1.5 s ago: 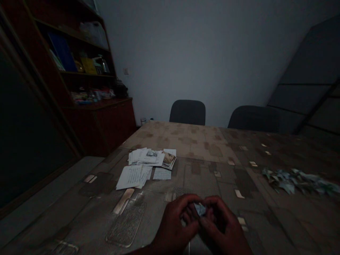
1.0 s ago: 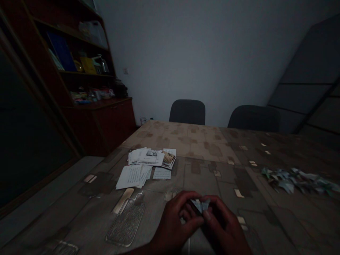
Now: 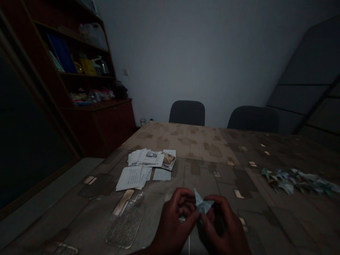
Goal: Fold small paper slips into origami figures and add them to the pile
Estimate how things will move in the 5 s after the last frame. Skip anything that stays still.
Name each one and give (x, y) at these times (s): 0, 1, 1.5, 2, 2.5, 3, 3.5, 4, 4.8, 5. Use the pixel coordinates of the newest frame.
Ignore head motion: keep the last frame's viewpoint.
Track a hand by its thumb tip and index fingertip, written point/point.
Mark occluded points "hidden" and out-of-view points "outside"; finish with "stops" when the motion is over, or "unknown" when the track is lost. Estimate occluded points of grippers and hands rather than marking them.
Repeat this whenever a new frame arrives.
small folded paper slip: (202, 203) (201, 201) (200, 203) (197, 204) (198, 208) (199, 212) (202, 216) (198, 211) (197, 214) (199, 214)
left hand: (198, 213)/(195, 200) (198, 210)/(196, 193) (199, 211)/(204, 201) (198, 209)/(202, 204) (199, 214)/(203, 213) (203, 220)/(203, 218) (207, 228)/(204, 225) (204, 219)/(199, 220) (200, 223)/(202, 223) (202, 224)/(203, 226)
right hand: (204, 213)/(204, 203) (202, 210)/(206, 211) (203, 210)/(202, 212) (201, 209)/(198, 212) (202, 203)/(205, 215) (207, 208)/(201, 203) (210, 208)/(210, 217) (208, 209)/(205, 205) (205, 211)/(201, 214) (206, 209)/(205, 215)

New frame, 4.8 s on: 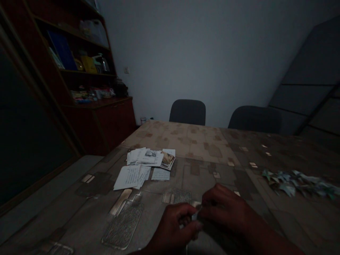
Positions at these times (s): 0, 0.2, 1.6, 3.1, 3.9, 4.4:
small folded paper slip: (195, 215) (198, 216) (198, 218) (196, 216) (198, 206) (200, 203)
left hand: (199, 225)/(201, 225) (201, 226)/(201, 228) (198, 225)/(197, 232) (198, 220)/(197, 226) (202, 212)/(195, 218) (201, 211)/(195, 218)
right hand: (204, 213)/(199, 216) (205, 211)/(203, 217) (206, 219)/(208, 229) (201, 213)/(202, 220) (202, 202)/(206, 210) (203, 197)/(209, 206)

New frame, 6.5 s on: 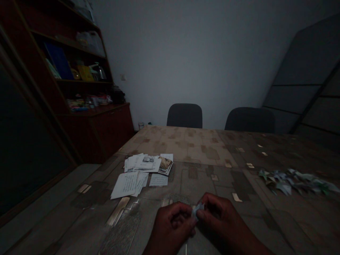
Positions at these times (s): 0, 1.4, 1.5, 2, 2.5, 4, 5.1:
small folded paper slip: (196, 212) (193, 219) (193, 218) (191, 208) (194, 213) (196, 210) (196, 211)
left hand: (199, 216)/(195, 221) (196, 213)/(191, 222) (197, 213)/(191, 223) (190, 202)/(188, 214) (193, 208)/(189, 212) (198, 214)/(192, 207) (194, 212)/(190, 204)
right hand: (197, 212)/(202, 219) (195, 210)/(200, 219) (193, 214)/(202, 222) (198, 203)/(196, 207) (198, 214)/(193, 208) (197, 208)/(199, 206) (203, 199)/(198, 198)

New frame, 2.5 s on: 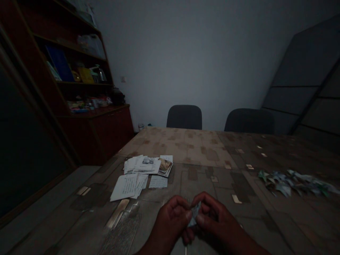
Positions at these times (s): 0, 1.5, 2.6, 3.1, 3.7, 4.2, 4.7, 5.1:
left hand: (193, 210)/(188, 214) (198, 216)/(192, 209) (194, 214)/(189, 206) (193, 210)/(191, 208) (195, 209)/(189, 212) (196, 213)/(191, 219) (191, 210)/(193, 218) (192, 211)/(187, 209)
right hand: (198, 216)/(193, 210) (197, 210)/(198, 208) (203, 200)/(197, 200) (199, 207)/(198, 200) (201, 209)/(200, 197) (201, 219)/(200, 212) (205, 215)/(202, 215) (202, 212)/(201, 218)

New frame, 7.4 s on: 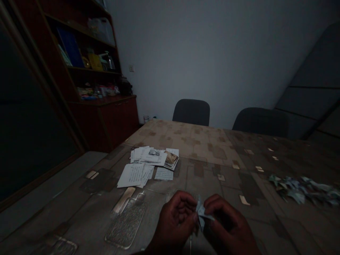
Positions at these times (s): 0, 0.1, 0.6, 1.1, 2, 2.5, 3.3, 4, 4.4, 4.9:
left hand: (204, 214)/(195, 209) (204, 214)/(195, 210) (202, 213)/(196, 209) (202, 211)/(196, 208) (203, 213)/(196, 204) (201, 213)/(197, 211) (199, 213)/(196, 217) (199, 216)/(199, 220) (200, 216)/(197, 218) (201, 214)/(199, 213)
right hand: (207, 216)/(207, 220) (207, 217)/(207, 221) (206, 211)/(205, 218) (206, 210)/(205, 216) (208, 211)/(207, 214) (206, 210)/(207, 213) (203, 210)/(205, 216) (203, 213)/(203, 214) (204, 212)/(202, 210) (206, 204)/(205, 204)

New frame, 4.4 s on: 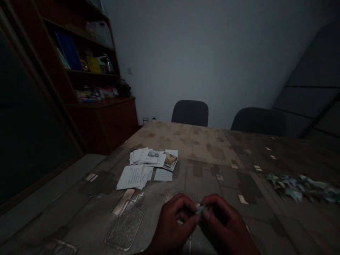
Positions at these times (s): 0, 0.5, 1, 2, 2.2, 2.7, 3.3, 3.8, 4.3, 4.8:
small folded paper slip: (200, 210) (203, 210) (199, 210) (200, 208) (199, 208) (199, 209) (200, 209) (201, 212) (203, 221) (203, 223)
left hand: (199, 216)/(197, 218) (200, 214)/(198, 213) (197, 214)/(195, 210) (200, 211)/(195, 206) (197, 207)/(194, 208) (197, 208)/(196, 208) (202, 214)/(193, 206) (201, 217)/(194, 207) (204, 223)/(198, 215) (203, 227)/(199, 217)
right hand: (203, 212)/(201, 210) (205, 204)/(204, 204) (206, 203)/(205, 199) (200, 210)/(199, 214) (200, 210)/(198, 215) (197, 215)/(198, 217) (201, 209)/(204, 221) (209, 202)/(205, 200) (208, 216)/(199, 216) (208, 218)/(203, 223)

